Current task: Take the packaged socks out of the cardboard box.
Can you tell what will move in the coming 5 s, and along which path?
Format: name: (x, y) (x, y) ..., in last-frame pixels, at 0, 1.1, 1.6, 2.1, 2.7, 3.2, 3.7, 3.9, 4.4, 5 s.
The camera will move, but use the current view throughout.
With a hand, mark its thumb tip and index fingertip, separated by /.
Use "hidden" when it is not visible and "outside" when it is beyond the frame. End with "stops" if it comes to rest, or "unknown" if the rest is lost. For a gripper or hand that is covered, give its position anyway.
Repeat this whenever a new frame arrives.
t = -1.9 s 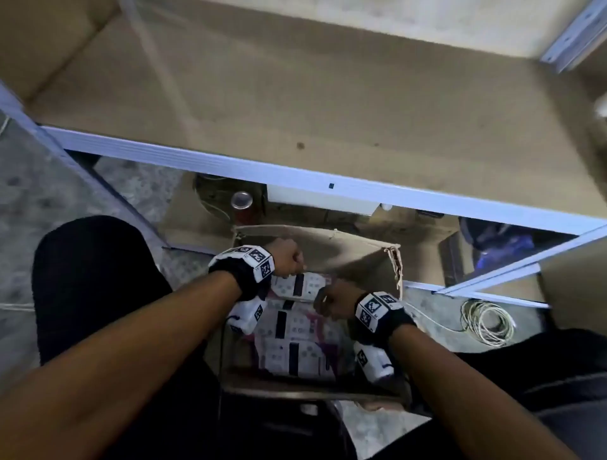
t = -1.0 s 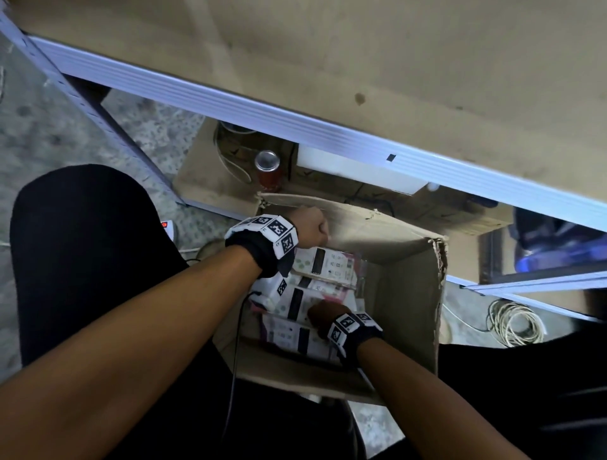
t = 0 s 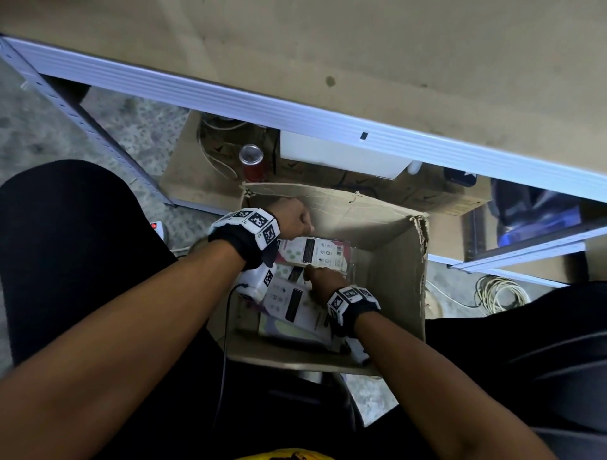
white and purple sock packs: (296, 305) (347, 231) (353, 222) (360, 214) (360, 212) (359, 219) (356, 219) (357, 222) (374, 223) (593, 143)
green and lilac EHE sock packs: (289, 331) (289, 331) (289, 331) (308, 303) (306, 280) (308, 282) (309, 279) (320, 284) (341, 263) (381, 84)
left hand: (310, 225)/(307, 231) (310, 294)/(301, 287) (296, 305)/(299, 292) (310, 283)/(309, 277) (307, 255)/(310, 249) (305, 262)/(303, 259) (307, 263)/(304, 256) (310, 271)/(319, 276) (342, 254)/(344, 259) (355, 31)/(360, 25)
right hand: (318, 287)/(311, 276) (383, 210)/(371, 208) (382, 202)/(376, 201) (389, 195)/(384, 193) (391, 193)/(385, 193) (389, 199)/(382, 199) (384, 197)/(378, 196) (393, 196)/(384, 203) (420, 200)/(414, 198) outside

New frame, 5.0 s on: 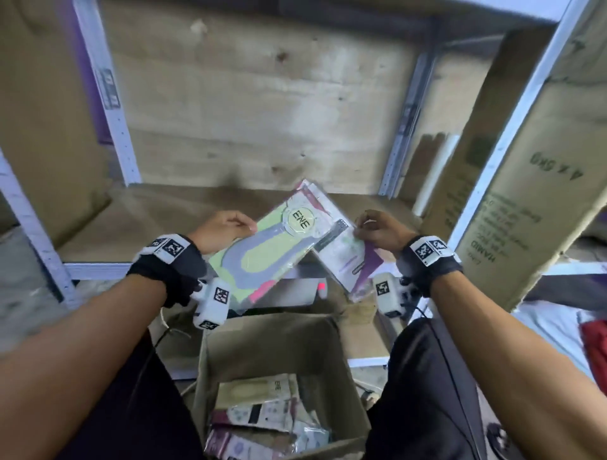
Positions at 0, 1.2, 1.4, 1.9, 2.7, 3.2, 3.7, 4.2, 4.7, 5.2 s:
white and purple sock packs: (343, 248) (204, 206) (198, 206) (194, 217) stops
green and lilac EHE sock packs: (270, 247) (166, 208) (163, 203) (155, 196) (161, 212) stops
white and pink sock packs: hidden hidden hidden hidden (262, 415) (262, 415) (262, 415) (263, 417) (266, 436) (264, 440)
left hand: (252, 232)/(254, 230) (146, 207)/(137, 205) (144, 202)/(135, 203) (148, 184)/(144, 184) (249, 322)/(247, 327) (261, 364)/(263, 377) (251, 374)/(253, 383) (251, 374)/(252, 384) (254, 382)/(254, 390) (251, 383)/(253, 389)
right hand: (356, 235)/(361, 231) (218, 205)/(223, 212) (211, 205)/(219, 208) (222, 206)/(220, 206) (294, 339)/(294, 343) (292, 376)/(290, 380) (288, 394)/(295, 388) (283, 399)/(302, 389) (287, 437)/(296, 422) (274, 428)/(278, 420)

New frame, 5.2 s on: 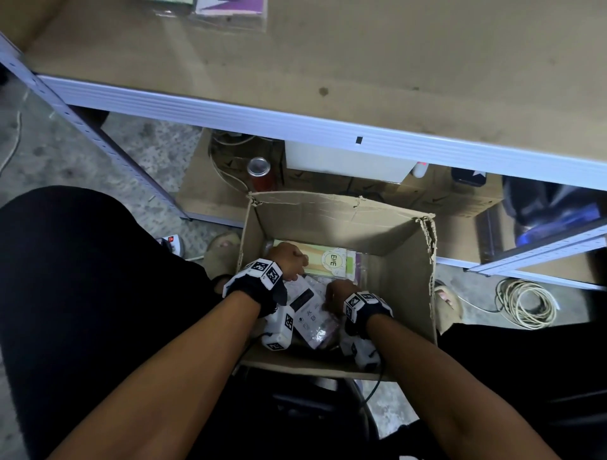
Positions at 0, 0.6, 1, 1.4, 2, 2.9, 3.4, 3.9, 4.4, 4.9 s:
white and pink sock packs: (311, 309) (310, 314) (309, 315) (312, 321) (316, 318) (365, 248) (352, 221) (353, 210) (351, 211) (353, 206)
white and teal sock packs: hidden hidden hidden hidden hidden (338, 316) (346, 322) (335, 330) (331, 335) (333, 276)
left hand: (305, 261)/(306, 268) (308, 260)/(308, 266) (308, 258)/(308, 264) (309, 259)/(311, 264) (310, 258)/(313, 263) (300, 264)/(297, 265) (329, 292)/(335, 278) (317, 292)/(317, 291) (314, 315)/(317, 299) (316, 260)/(318, 252)
right hand: (323, 304)/(328, 295) (318, 305)/(326, 297) (316, 307)/(320, 296) (325, 311)/(325, 300) (326, 311)/(329, 296) (391, 244)/(390, 238) (388, 213)/(386, 207) (391, 205)/(389, 202) (388, 208)/(386, 203) (390, 202)/(389, 197)

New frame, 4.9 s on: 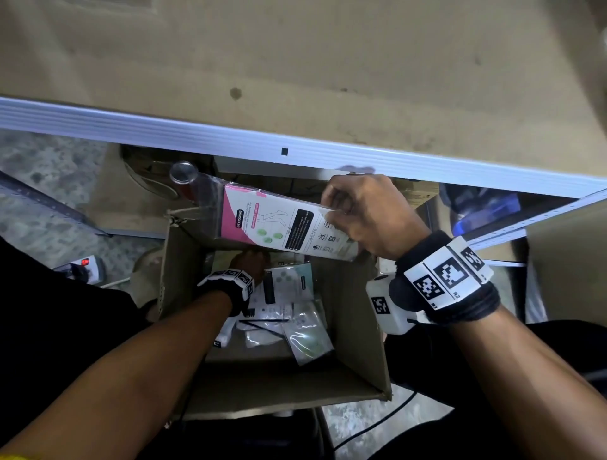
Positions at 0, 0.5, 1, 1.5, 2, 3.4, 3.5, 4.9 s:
white and pink sock packs: (287, 224) (284, 225) (278, 231) (280, 244) (307, 252) (428, 0) outside outside
white and teal sock packs: (282, 285) (282, 302) (273, 304) (277, 308) (270, 338) outside outside outside
left hand: (262, 270)/(264, 260) (263, 280)/(269, 271) (253, 287)/(255, 283) (260, 295)/(268, 287) (260, 300)/(273, 307) outside outside outside
right hand: (328, 215)/(326, 211) (322, 214)/(320, 211) (312, 219)/(310, 213) (314, 222)/(309, 219) (351, 234)/(342, 229) (509, 28)/(494, 38) (455, 7)/(429, 13) outside

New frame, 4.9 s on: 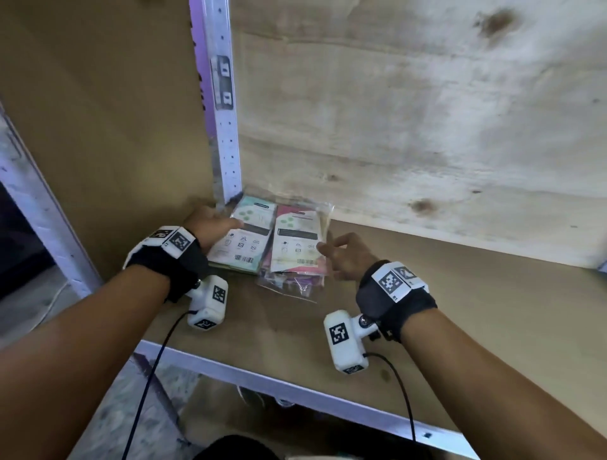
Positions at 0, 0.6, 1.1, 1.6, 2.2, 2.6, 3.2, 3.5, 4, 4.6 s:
left hand: (242, 224)/(238, 223) (332, 314)/(332, 319) outside outside outside outside outside outside outside outside
right hand: (314, 243)/(323, 253) (439, 413)/(442, 412) outside outside outside unknown

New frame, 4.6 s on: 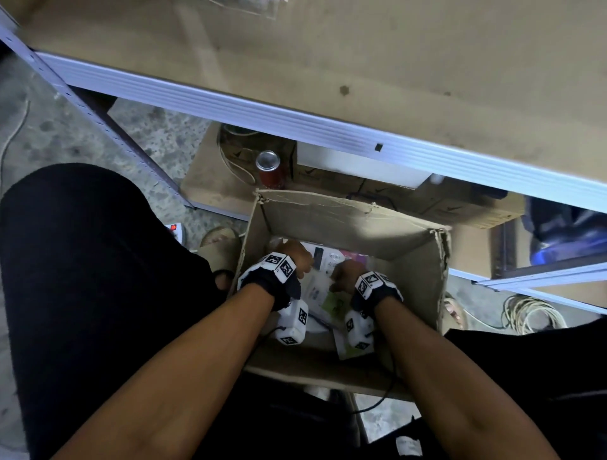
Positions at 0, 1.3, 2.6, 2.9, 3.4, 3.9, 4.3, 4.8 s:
cream EHE sock packs with grey ovals: (327, 297) (348, 216) (334, 210) (335, 212) (325, 213) (341, 231) (400, 218) outside
cream EHE sock packs with pink backing: hidden (359, 327) (335, 288) (333, 289) (332, 300) (341, 330) (354, 389) (444, 73)
left hand: (308, 259)/(308, 263) (356, 293)/(370, 285) (316, 259)/(318, 250) (313, 268)/(314, 260) (320, 288)/(316, 280) (325, 288)/(330, 290) (355, 298)/(356, 298) outside
right hand: (330, 287)/(333, 278) (391, 207)/(386, 194) (388, 202)/(380, 194) (388, 202)/(380, 195) (380, 205)/(371, 195) (393, 222)/(384, 211) (464, 223)/(468, 194) outside

